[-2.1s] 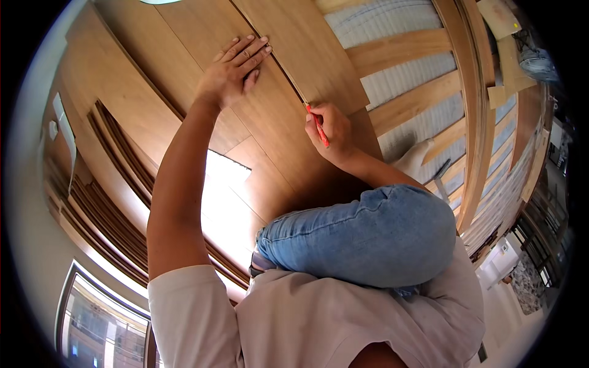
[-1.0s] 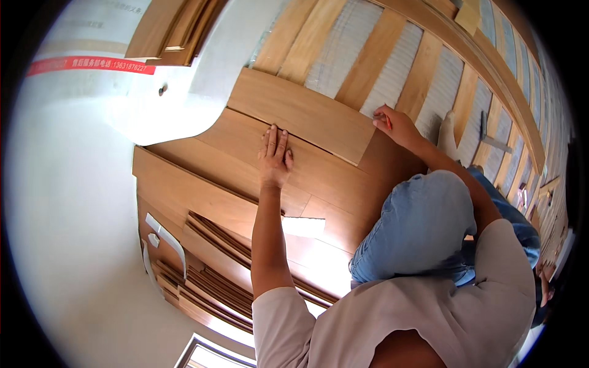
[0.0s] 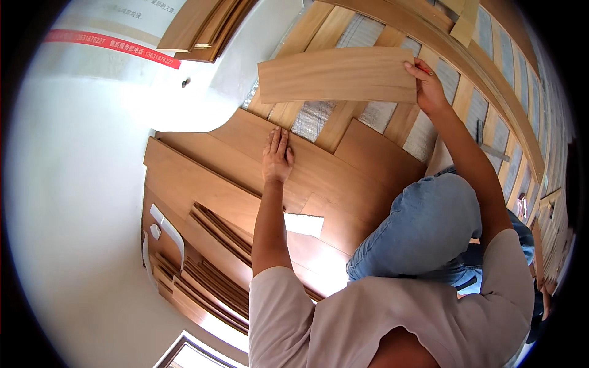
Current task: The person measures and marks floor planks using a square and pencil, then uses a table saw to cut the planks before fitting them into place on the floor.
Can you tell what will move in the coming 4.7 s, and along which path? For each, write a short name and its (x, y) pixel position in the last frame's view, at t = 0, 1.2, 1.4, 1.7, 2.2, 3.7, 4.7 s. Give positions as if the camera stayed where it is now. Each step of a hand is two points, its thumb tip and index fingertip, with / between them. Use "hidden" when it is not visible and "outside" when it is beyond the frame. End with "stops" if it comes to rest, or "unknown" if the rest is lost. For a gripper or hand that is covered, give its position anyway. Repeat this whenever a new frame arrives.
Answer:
red pencil: (422, 68) (483, 132) (481, 137) (479, 134) (501, 130) (428, 131) (407, 156)
short wooden floor plank: (337, 75) (349, 141) (337, 151) (338, 155) (342, 149) (351, 155) (350, 153)
metal try square: (488, 149) (488, 149) (488, 149) (489, 146) (503, 116) (373, 131) (376, 134)
left hand: (288, 148)/(285, 130) (339, 130)/(324, 138) (328, 139)/(313, 147) (330, 142)/(318, 152) (330, 146)/(321, 143) (325, 135)/(312, 132) (338, 126)/(331, 119)
right hand: (408, 63)/(404, 58) (477, 128)/(483, 127) (470, 132)/(482, 131) (470, 133)/(480, 131) (496, 124)/(502, 125) (415, 133)/(413, 130) (400, 163)/(400, 155)

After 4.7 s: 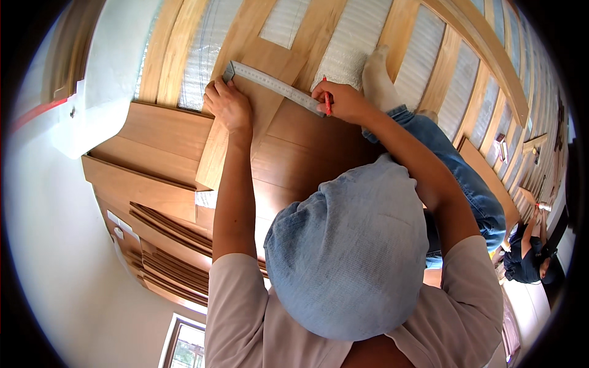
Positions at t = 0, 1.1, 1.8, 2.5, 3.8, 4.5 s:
red pencil: (327, 98) (327, 100) (323, 74) (262, 68) (438, 48) hidden
metal try square: (269, 83) (268, 81) (267, 81) (269, 83) (398, 18) hidden
left hand: (230, 83)/(221, 77) (229, 83)/(221, 77) (236, 79)/(222, 78) (250, 74)/(224, 77) (239, 76)/(227, 72) (278, 119)/(236, 88)
right hand: (318, 108)/(317, 98) (318, 109)/(316, 99) (305, 79)/(304, 71) (255, 71)/(251, 63) (424, 60)/(428, 47) (430, 54)/(432, 44)

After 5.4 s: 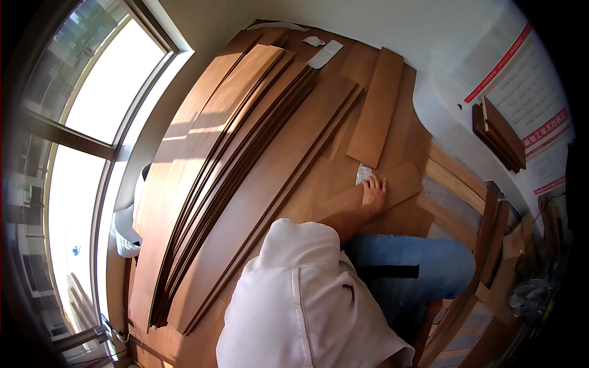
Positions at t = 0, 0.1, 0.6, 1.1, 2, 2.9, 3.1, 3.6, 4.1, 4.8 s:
long wooden floor plank: (184, 124) (184, 124) (184, 124) (192, 123) (167, 108) (335, 140) (419, 180) (451, 275) (434, 311) (406, 300)
left hand: (385, 203)/(383, 177) (389, 201)/(385, 172) (227, 102)/(224, 97) (199, 130)/(182, 114) (181, 117)/(165, 89) (376, 182)/(411, 136) (439, 224)/(481, 210) (436, 302)/(464, 309) (430, 296)/(449, 312) (414, 291)/(426, 310)
right hand: (439, 296)/(437, 295) (434, 293)/(438, 290) (447, 279)/(447, 278) (446, 300)/(446, 300) (451, 291)/(451, 290) (489, 234)/(484, 223) (494, 280)/(490, 265) (436, 358)/(441, 351) outside/(403, 365) outside

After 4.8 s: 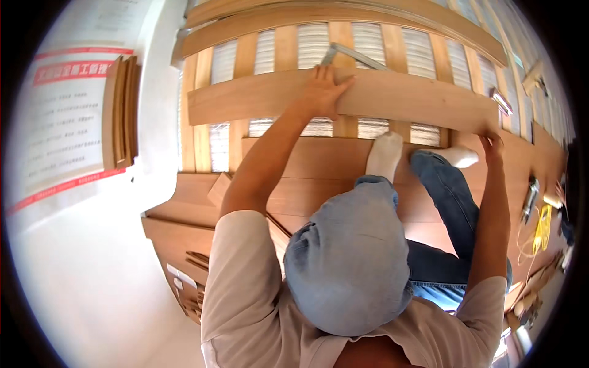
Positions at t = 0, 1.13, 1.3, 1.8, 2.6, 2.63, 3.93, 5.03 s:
red pencil: hidden (456, 122) (458, 125) (505, 125) (502, 91) (498, 83) hidden hidden
long wooden floor plank: (354, 93) (338, 110) (342, 112) (302, 109) (307, 110) (307, 110) (302, 121) (301, 121)
left hand: (336, 114)/(354, 78) (271, 134)/(292, 96) (272, 134)/(293, 96) (295, 129)/(288, 111) (284, 177)/(278, 163) (284, 176)/(278, 163) (302, 135)/(301, 103) (304, 140)/(311, 98)
right hand: (490, 132)/(486, 128) (449, 138)/(447, 138) (449, 137)/(447, 137) (487, 131)/(492, 128) (494, 100)/(496, 99) (490, 97)/(490, 95) (448, 123)/(447, 121) (452, 123)/(452, 123)

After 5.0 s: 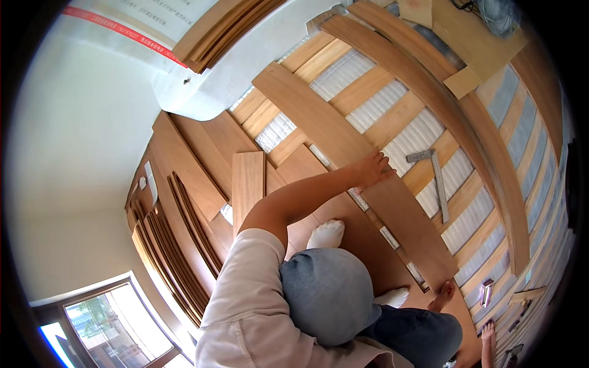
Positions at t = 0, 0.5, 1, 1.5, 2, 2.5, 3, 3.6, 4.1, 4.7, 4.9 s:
red pencil: hidden (449, 283) (426, 305) (423, 300) (424, 300) (426, 302) (427, 300) (428, 310) (423, 314) (411, 311) (412, 310)
metal try square: (438, 177) (438, 177) (438, 177) (438, 177) (438, 177) (438, 177) (438, 177) (432, 171) (439, 262) (439, 272) (440, 271)
long wooden floor plank: (366, 170) (387, 198) (383, 195) (385, 192) stops
left hand: (357, 190)/(394, 171) (347, 180)/(390, 162) (345, 171)/(388, 157) (343, 171)/(388, 157) unknown
right hand: (447, 283)/(446, 282) (450, 280)/(450, 277) (426, 297)/(428, 295) (424, 290)/(426, 290) (425, 289)/(426, 290) (427, 291)/(428, 291) (428, 289)/(428, 290) (431, 300)/(431, 299) (431, 304)/(431, 297) (419, 301)/(422, 299) (420, 301)/(423, 299)

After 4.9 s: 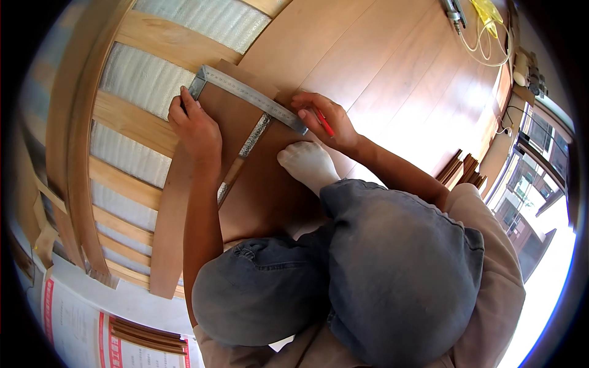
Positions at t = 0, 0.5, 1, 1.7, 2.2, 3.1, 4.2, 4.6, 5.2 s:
red pencil: (322, 121) (308, 119) (301, 117) (294, 110) (282, 102) outside (326, 151) (407, 167) (388, 169)
short wooden floor plank: hidden hidden hidden hidden hidden (234, 295) (189, 194) (211, 150) (213, 150)
metal try square: (242, 91) (241, 89) (239, 88) (238, 86) (237, 88) (160, 11) (166, 21) stops
long wooden floor plank: (187, 170) (187, 170) (187, 170) (187, 170) (187, 170) (187, 170) (187, 170) (187, 170) (184, 223)
right hand: (303, 112)/(300, 101) (301, 116)/(297, 103) (294, 117)/(291, 104) (284, 109)/(281, 98) (272, 99)/(270, 91) outside (313, 150)/(308, 143) (397, 157)/(393, 151) (384, 162)/(379, 159)

